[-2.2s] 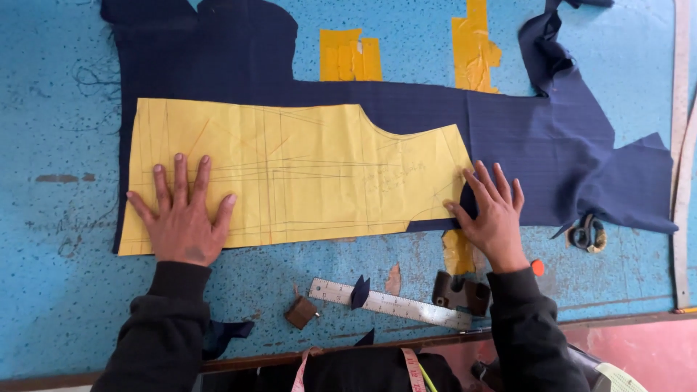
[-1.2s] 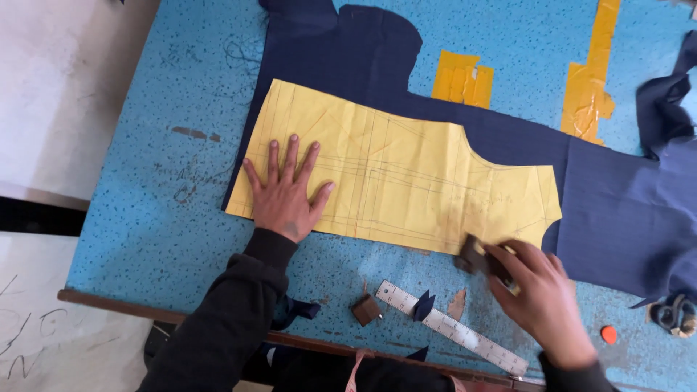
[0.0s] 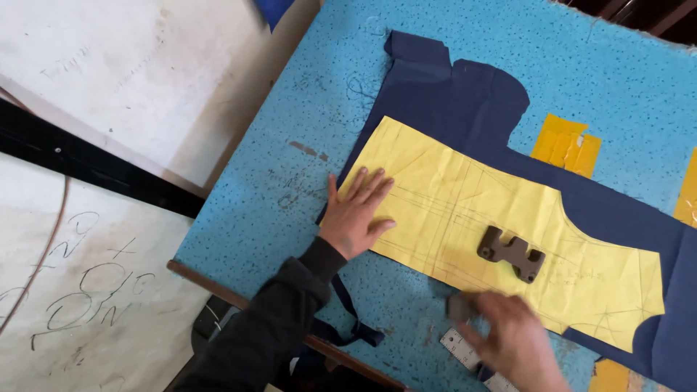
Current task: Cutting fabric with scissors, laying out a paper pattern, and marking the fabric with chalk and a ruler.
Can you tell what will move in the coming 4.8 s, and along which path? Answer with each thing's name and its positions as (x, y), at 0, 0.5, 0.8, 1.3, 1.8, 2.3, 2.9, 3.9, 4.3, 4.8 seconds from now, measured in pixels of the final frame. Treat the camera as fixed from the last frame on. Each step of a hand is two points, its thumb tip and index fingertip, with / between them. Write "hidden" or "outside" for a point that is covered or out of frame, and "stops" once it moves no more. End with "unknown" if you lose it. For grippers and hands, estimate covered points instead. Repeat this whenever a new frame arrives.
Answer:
small square metal weight: (461, 307) (439, 212) (424, 203) stops
short steel ruler: (490, 376) (490, 376) (490, 376) (490, 376) (490, 376) outside (665, 338) outside outside outside
orange tailor's chalk: outside outside outside outside outside outside outside (692, 289) (689, 287) (686, 258)
left hand: (395, 221)/(391, 178) (370, 211)/(371, 172) (382, 215)/(382, 175) (517, 367)/(535, 338) (528, 357)/(537, 322) outside (676, 320)/(659, 281) outside/(690, 268) outside/(693, 268) outside/(687, 268)
right hand: (457, 325)/(459, 302) (435, 226)/(447, 203) (438, 260)/(456, 235) (581, 390)/(604, 370) (556, 369)/(576, 340) outside outside (696, 300)/outside (694, 296)/outside (688, 268)/(691, 261)

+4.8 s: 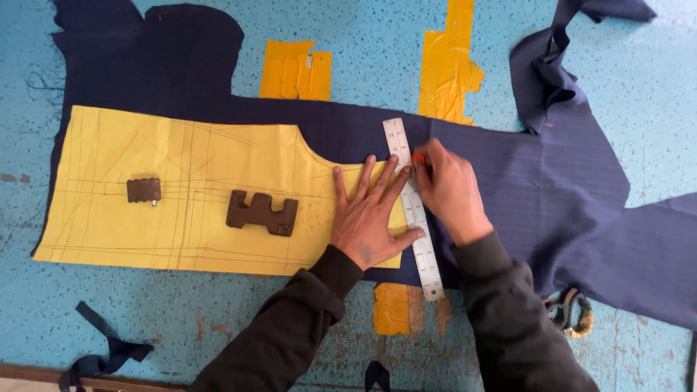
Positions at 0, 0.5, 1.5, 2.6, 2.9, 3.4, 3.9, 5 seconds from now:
short steel ruler: (413, 209) (413, 215) (374, 350) (362, 352) (362, 352) (362, 352) (362, 352) (397, 352)
orange tailor's chalk: (419, 159) (453, 271) (458, 382) (425, 228) (423, 227) (413, 231) (403, 257) (443, 381)
left hand: (423, 234)/(407, 171) (424, 234)/(409, 170) (378, 230)/(387, 220) (393, 252)/(411, 220) (385, 264)/(413, 221) (384, 264)/(410, 221) (383, 263)/(410, 220) (349, 340)/(350, 332)
right hand: (419, 169)/(419, 161) (460, 273)/(454, 269) (436, 387)/outside (427, 229)/(434, 223) (427, 227)/(431, 222) (416, 233)/(416, 226) (407, 262)/(404, 253) (445, 384)/(446, 375)

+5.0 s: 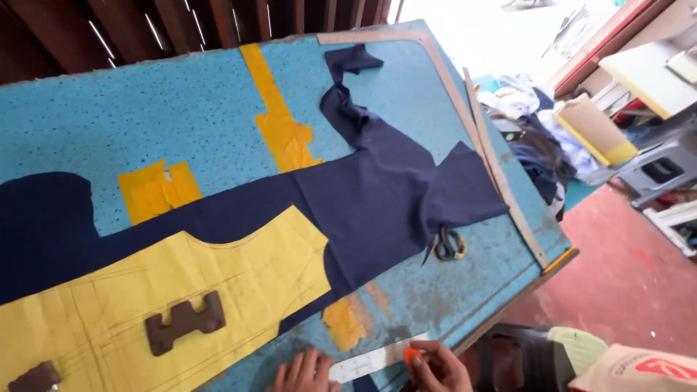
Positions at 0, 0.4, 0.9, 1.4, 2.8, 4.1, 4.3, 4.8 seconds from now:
large notched metal weight: (185, 322) (185, 322) (192, 320) (200, 312) hidden hidden hidden hidden
short steel ruler: (370, 362) (359, 356) (277, 311) (277, 311) (270, 325) (270, 331) (267, 330) (264, 330)
orange tailor's chalk: (412, 355) (424, 325) outside hidden (287, 326) (281, 323) (285, 326) (248, 355)
left hand: (326, 377)/(324, 370) (320, 385)/(318, 376) (198, 350)/(205, 325) (180, 338)/(184, 304) (225, 349)/(284, 303) (224, 349)/(282, 303) (221, 347)/(281, 302) (217, 347)/(276, 303)
right hand: (413, 356)/(411, 349) (434, 327)/(429, 317) outside/(312, 369) outside/(242, 347) (277, 335)/(291, 322) (282, 322)/(291, 315) (284, 331)/(293, 320) (240, 356)/(261, 344)

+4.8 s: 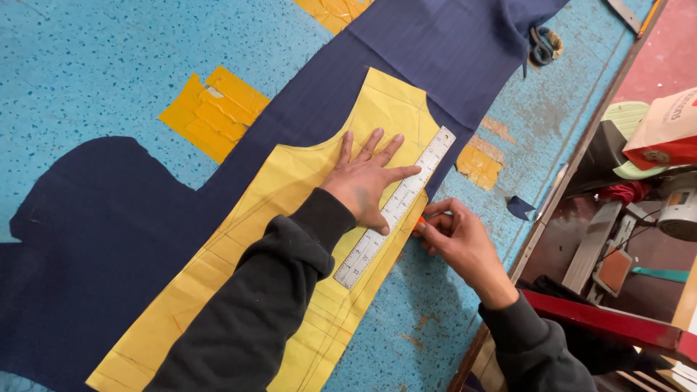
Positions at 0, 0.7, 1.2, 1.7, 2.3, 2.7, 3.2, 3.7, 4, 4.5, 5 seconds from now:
short steel ruler: (395, 207) (396, 208) (394, 208) (372, 239) (374, 241) (356, 267) (344, 280) (334, 297) (332, 302) (319, 329) (325, 325)
orange tailor's chalk: (420, 224) (424, 212) (427, 204) (407, 240) hidden hidden hidden hidden (321, 365) (325, 360) (311, 377)
left hand: (386, 232)/(420, 167) (387, 233)/(420, 170) (387, 235)/(419, 171) (362, 271)/(396, 203) (357, 276)/(387, 211) (332, 309)/(363, 240) (318, 328)/(343, 260) (305, 350)/(330, 281) (305, 338)/(335, 283) (281, 373)/(311, 329) (279, 373)/(308, 331)
right hand: (417, 228)/(424, 211) (408, 231)/(409, 224) (433, 197)/(432, 193) (405, 236)/(404, 229) (360, 299)/(361, 296) (357, 298)/(357, 296) (341, 321)/(342, 317) (336, 332)/(337, 325) (324, 361)/(328, 364) (320, 365)/(328, 364) (306, 384)/(315, 384)

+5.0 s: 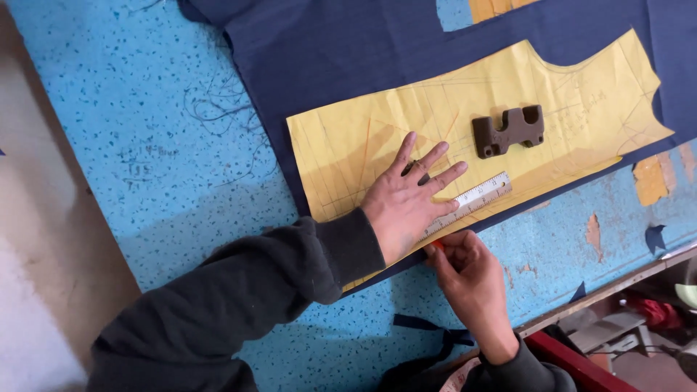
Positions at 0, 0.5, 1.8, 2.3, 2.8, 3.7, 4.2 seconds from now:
short steel ruler: (436, 223) (425, 224) (419, 229) (423, 226) (418, 223) (424, 222) (432, 219)
orange tailor's chalk: (437, 246) (437, 252) (395, 272) (378, 279) (359, 293) (322, 318) (371, 330)
left hand: (420, 224)/(460, 207) (397, 237)/(440, 219) (403, 240)/(433, 233) (420, 230)/(440, 191) (404, 248)/(430, 231) (410, 234)/(428, 210) (391, 230)/(401, 234)
right hand: (430, 248)/(436, 253) (434, 251)/(440, 254) (395, 271)/(404, 276) (375, 277)/(388, 281) (369, 281)/(382, 287) (320, 322)/(327, 325) (375, 334)/(367, 330)

